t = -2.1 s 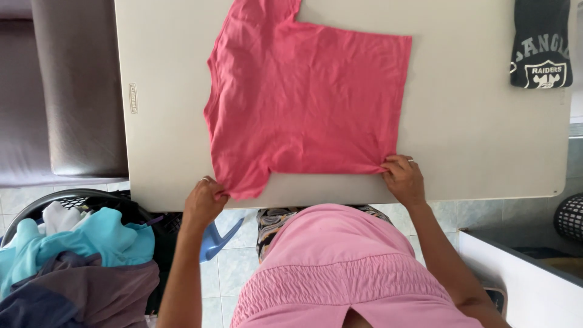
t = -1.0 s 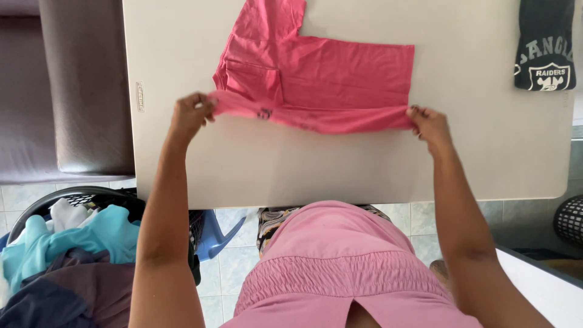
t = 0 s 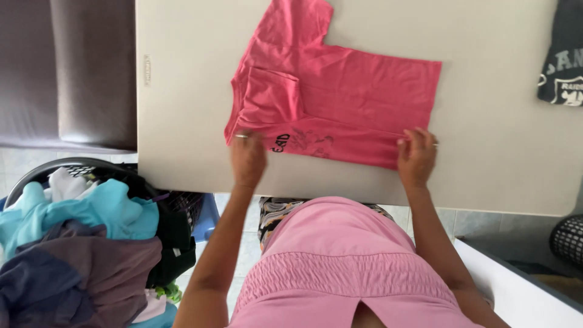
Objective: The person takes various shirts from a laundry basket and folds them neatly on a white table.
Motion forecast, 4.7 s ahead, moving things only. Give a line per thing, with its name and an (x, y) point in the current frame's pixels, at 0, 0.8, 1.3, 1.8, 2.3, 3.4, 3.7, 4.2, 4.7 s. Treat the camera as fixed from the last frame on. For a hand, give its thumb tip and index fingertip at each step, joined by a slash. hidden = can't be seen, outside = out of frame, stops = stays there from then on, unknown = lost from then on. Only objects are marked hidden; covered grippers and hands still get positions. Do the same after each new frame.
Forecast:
pink printed T-shirt: (332, 103) (338, 97) (336, 96) (330, 99) (330, 104) (330, 127) (336, 125) (346, 113) (336, 130)
left hand: (257, 142)/(258, 135) (261, 80)/(253, 74) (262, 79)/(257, 75) (232, 133)/(238, 130) (245, 144)/(234, 123) (258, 92)/(246, 74) (276, 39)/(265, 31) (261, 45)/(255, 27) (246, 150)/(248, 135)
right hand: (400, 143)/(406, 134) (292, 94)/(303, 80) (300, 96)/(308, 90) (290, 143)/(285, 139) (317, 143)/(317, 124) (424, 112)/(435, 106) (423, 73)/(440, 67) (452, 77)/(466, 68) (444, 125)/(442, 123)

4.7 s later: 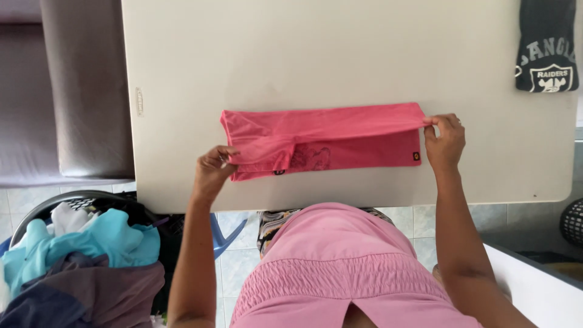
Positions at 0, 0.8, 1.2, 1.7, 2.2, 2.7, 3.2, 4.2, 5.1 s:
pink printed T-shirt: (323, 139) (323, 139) (327, 140) (330, 137) (329, 139) (323, 138) (320, 138) (319, 142) (279, 143)
left hand: (238, 167)/(238, 152) (233, 117)/(227, 113) (255, 133)/(260, 115) (240, 120)/(261, 130) (254, 139)/(245, 129) (273, 138)/(257, 114) (273, 140)/(249, 114) (285, 141)/(277, 125) (238, 150)/(230, 133)
right hand: (428, 125)/(425, 123) (389, 127)/(403, 110) (303, 144)/(305, 138) (294, 131)/(300, 131) (293, 133)/(301, 123) (395, 150)/(391, 142) (417, 148)/(414, 144) (378, 127)/(390, 119) (331, 136)/(338, 118)

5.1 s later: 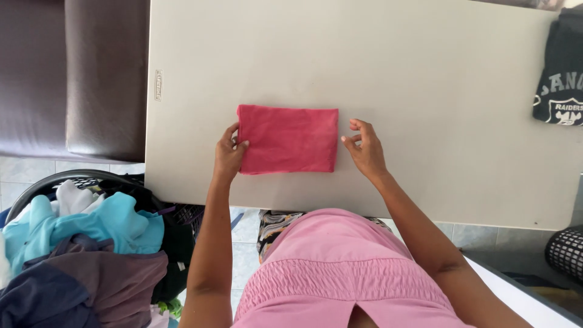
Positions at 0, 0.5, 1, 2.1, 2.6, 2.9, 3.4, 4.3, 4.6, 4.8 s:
pink printed T-shirt: (288, 139) (287, 138) (298, 141) (314, 132) (330, 133) (447, 94) (500, 67) (517, 63) stops
purple T-shirt with blue stripe: (84, 285) (84, 285) (84, 285) (84, 285) (84, 285) (84, 285) (84, 285) (84, 285) (84, 285) outside
left hand: (247, 142)/(239, 124) (253, 140)/(247, 123) (282, 141)/(267, 115) (269, 98)/(285, 95) (291, 107)/(295, 101) (331, 127)/(328, 98) (332, 131)/(329, 101) (282, 116)/(273, 95) (41, 260)/(8, 265) (28, 304)/(9, 310)
right hand: (342, 138)/(352, 120) (302, 138)/(312, 113) (319, 132)/(340, 111) (319, 188)/(321, 177) (296, 146)/(310, 116) (405, 95)/(438, 73) (457, 79)/(490, 52) (388, 133)/(403, 110) (403, 151)/(417, 132) (406, 148)/(421, 131)

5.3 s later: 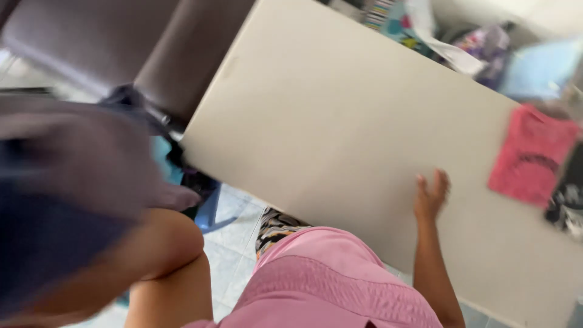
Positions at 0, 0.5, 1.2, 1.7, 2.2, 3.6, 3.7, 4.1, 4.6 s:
purple T-shirt with blue stripe: (77, 187) (398, 148) (395, 130) (444, 120) (517, 28) (356, 152) (353, 152) (360, 160) (361, 161)
left hand: (84, 133)/(80, 136) (337, 66)/(359, 67) (349, 136)/(343, 118) (392, 42)/(386, 16) outside (252, 152)/(236, 152) (249, 152)/(237, 151) (271, 127)/(264, 118) (274, 106)/(278, 111)
right hand: (418, 178)/(435, 170) (433, 182)/(448, 174) (406, 175)/(416, 172) (569, 121)/(582, 110) outside (409, 207)/(417, 211) (415, 213)/(421, 218) (427, 208)/(435, 207) (328, 94)/(331, 81)

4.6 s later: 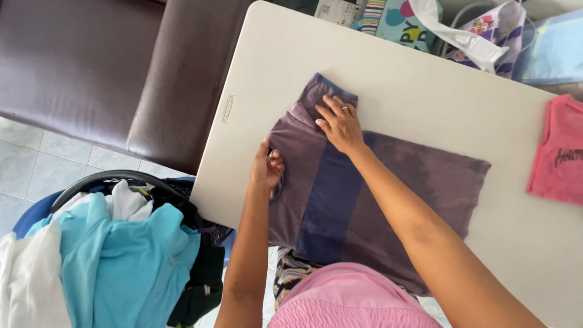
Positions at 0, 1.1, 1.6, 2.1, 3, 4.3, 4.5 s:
purple T-shirt with blue stripe: (369, 200) (363, 203) (356, 195) (356, 191) (375, 152) (372, 172) (374, 171)
left hand: (263, 141)/(269, 145) (314, 129)/(302, 103) (263, 133)/(250, 137) (257, 130)/(251, 123) (251, 66)/(246, 76) (274, 175)/(275, 164) (312, 156)/(304, 139)
right hand: (320, 120)/(320, 105) (438, 186)/(462, 177) (453, 185)/(469, 189) (460, 184)/(472, 180) (540, 120)/(534, 120) (464, 235)/(477, 230) (457, 220)/(468, 215)

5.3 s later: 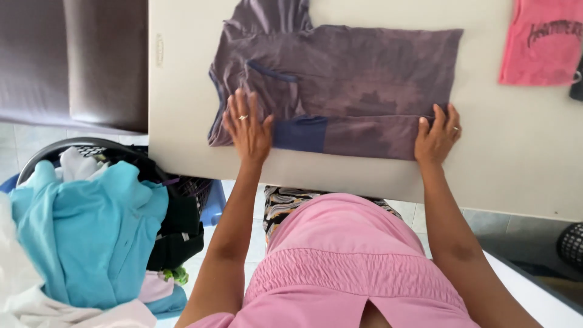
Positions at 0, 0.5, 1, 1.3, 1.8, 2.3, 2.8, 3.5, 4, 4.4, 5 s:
left hand: (262, 114)/(244, 96) (211, 147)/(206, 144) (214, 137)/(214, 138) (222, 145)/(215, 146) (243, 107)/(231, 97) (252, 84)/(246, 83) (228, 121)/(235, 117) (220, 141)/(210, 140) (213, 146)/(206, 143) (231, 114)/(231, 103) (242, 111)/(230, 94)
right hand: (422, 117)/(435, 106) (376, 122)/(386, 109) (316, 151)/(317, 132) (317, 152)/(318, 132) (303, 109)/(311, 93) (295, 95)/(300, 82) (289, 131)/(279, 127) (300, 137)/(299, 111) (298, 139)/(296, 115) (294, 128)/(291, 109) (374, 121)/(384, 117)

